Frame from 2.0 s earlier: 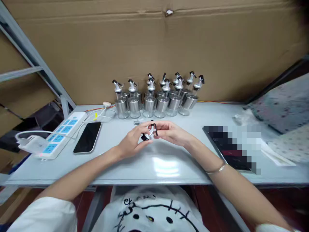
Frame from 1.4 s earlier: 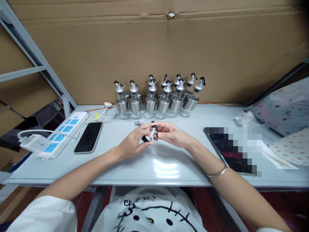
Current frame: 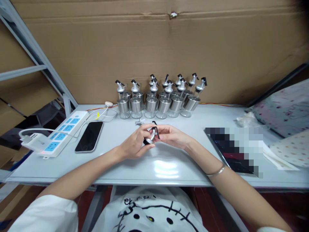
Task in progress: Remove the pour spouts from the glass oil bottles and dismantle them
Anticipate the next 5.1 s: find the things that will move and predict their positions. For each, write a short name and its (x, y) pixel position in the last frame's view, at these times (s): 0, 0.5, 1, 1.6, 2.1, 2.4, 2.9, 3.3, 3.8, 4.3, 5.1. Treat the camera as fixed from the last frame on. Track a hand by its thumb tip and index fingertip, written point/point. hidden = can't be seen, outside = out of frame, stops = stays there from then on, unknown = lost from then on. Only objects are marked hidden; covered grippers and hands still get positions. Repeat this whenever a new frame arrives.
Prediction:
silver pour spout with black lever and stopper: (152, 136) (152, 137) (152, 137) (151, 137) (151, 136) (153, 135) (169, 128) (169, 127) (169, 125) (172, 123) (170, 117)
glass oil bottle with steel sleeve: (140, 97) (140, 97) (140, 97) (140, 97) (140, 97) (140, 97) (139, 97) (139, 97) (139, 96) (143, 60) (156, 134)
left hand: (154, 147)/(152, 140) (155, 148)/(152, 142) (154, 147)/(153, 142) (154, 147)/(151, 141) (155, 145)/(151, 141) (155, 143)/(154, 136) (141, 94)/(142, 89) (139, 85)/(139, 84) (142, 78)/(142, 77) outside/(140, 1) (158, 117)/(156, 117)
right hand: (159, 139)/(151, 134) (159, 140)/(151, 135) (157, 140)/(151, 134) (155, 139)/(151, 136) (157, 135)/(150, 134) (156, 128)/(151, 131) (165, 119)/(167, 126) (165, 119)/(166, 124) (165, 118)/(167, 123) (172, 113)/(171, 119) (171, 110)/(176, 107)

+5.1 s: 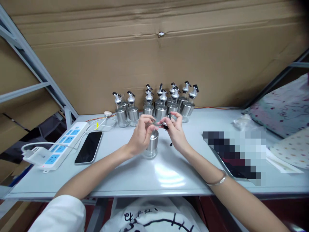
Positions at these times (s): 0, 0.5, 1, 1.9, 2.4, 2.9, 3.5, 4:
silver pour spout with black lever and stopper: (165, 124) (163, 118) (150, 119) (151, 127) (154, 126) (150, 105) (128, 93) (132, 90)
glass oil bottle with steel sleeve: (151, 143) (149, 143) (152, 145) (152, 147) (152, 146) (151, 129) (133, 114) (135, 107)
left hand: (152, 126)/(151, 125) (155, 131)/(147, 125) (161, 137)/(149, 124) (160, 139)/(155, 124) (158, 140)/(155, 123) (159, 131)/(147, 102) (138, 111)/(126, 93) (139, 113)/(130, 97)
right hand: (165, 118)/(170, 114) (164, 115)/(169, 108) (154, 115)/(158, 108) (156, 124)/(156, 118) (160, 125)/(156, 115) (172, 115)/(171, 111) (168, 118)/(169, 112) (167, 119)/(167, 113)

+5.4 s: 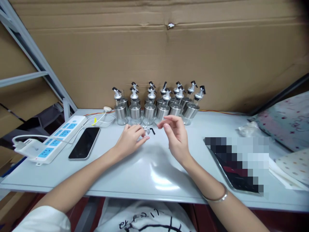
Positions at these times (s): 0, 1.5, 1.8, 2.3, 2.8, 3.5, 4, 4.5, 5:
silver pour spout body: (146, 131) (154, 149) (154, 144) (153, 144) (153, 144) (154, 144) (151, 145) (152, 145) (154, 141)
round black rubber stopper: hidden hidden hidden hidden hidden hidden (129, 147) (128, 147) (139, 139)
tiny black spout cap: hidden (169, 146) (158, 134) (158, 136) (157, 136) (159, 136) (158, 137) (157, 136) (159, 133)
left hand: (148, 137)/(143, 138) (154, 159)/(156, 152) (151, 153)/(155, 147) (150, 152)/(156, 146) (150, 154)/(156, 147) (144, 144)/(140, 130) (133, 138)/(129, 141) (133, 143)/(129, 145) (140, 140)/(140, 138)
right hand: (165, 124)/(164, 119) (170, 149)/(169, 147) (159, 135)/(159, 133) (158, 132)/(160, 135) (157, 135)/(162, 138) (159, 131)/(152, 138) (157, 133)/(151, 138) (154, 130)/(151, 138) (155, 128)/(152, 134)

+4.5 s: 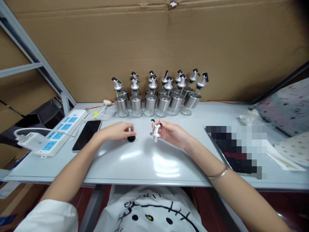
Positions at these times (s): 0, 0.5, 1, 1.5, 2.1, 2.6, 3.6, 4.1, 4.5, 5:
silver pour spout body: (156, 132) (158, 130) (158, 129) (161, 124) (163, 119) (157, 121) (154, 125) (154, 126) (154, 123) (149, 126)
round black rubber stopper: (131, 137) (142, 129) (148, 130) (150, 129) (153, 131) (152, 128) (151, 130) (150, 130) (150, 127) (148, 130)
tiny black spout cap: (160, 124) (161, 122) (162, 121) (165, 118) (169, 114) (164, 118) (161, 121) (160, 121) (160, 122) hidden
left hand: (136, 134)/(132, 136) (143, 130)/(143, 129) (147, 134)/(146, 133) (147, 131)/(149, 129) (147, 135)/(152, 134) (148, 133)/(151, 130) (148, 134)/(154, 125) (147, 131)/(153, 125) (148, 131)/(156, 119) (150, 133)/(152, 124)
right hand: (157, 119)/(154, 127) (158, 118)/(155, 124) (160, 117)/(157, 124) (164, 113)/(160, 120) (170, 109)/(164, 114) (164, 113)/(159, 117) (161, 116)/(155, 120) (160, 116)/(154, 120) (159, 118)/(154, 121) (151, 133)/(148, 127)

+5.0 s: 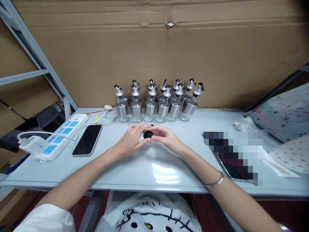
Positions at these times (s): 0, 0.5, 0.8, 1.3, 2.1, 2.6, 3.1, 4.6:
left hand: (150, 138)/(151, 129) (149, 137)/(145, 139) (150, 136)/(144, 140) (147, 141)/(142, 143) (146, 145)/(141, 146) (146, 141)/(144, 142) (148, 137)/(149, 129) (148, 141)/(147, 119)
right hand: (151, 138)/(148, 132) (151, 139)/(150, 131) (151, 137)/(151, 131) (149, 141)/(150, 134) (151, 145)/(152, 139) (152, 142)/(154, 135) (154, 134)/(149, 132) (157, 131)/(155, 132)

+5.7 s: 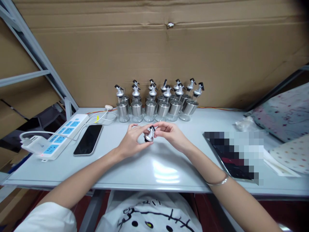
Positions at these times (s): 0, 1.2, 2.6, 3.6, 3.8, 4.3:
silver pour spout body: (150, 135) (153, 144) (149, 134) (151, 140) stops
round black rubber stopper: (147, 140) (151, 148) (147, 139) (149, 143) (148, 143) (146, 142)
black L-shaped spout lever: (153, 130) (159, 138) (156, 128) (157, 135) (156, 135) (155, 134)
left hand: (152, 142)/(153, 126) (155, 152)/(161, 135) (152, 142)/(152, 120) (154, 147)/(156, 129) (153, 146)/(155, 131) (149, 142)/(153, 130)
right hand: (155, 132)/(152, 127) (160, 147)/(154, 142) (159, 131)/(160, 131) (159, 140)/(151, 137) (158, 142)/(151, 137) (155, 139)/(151, 139)

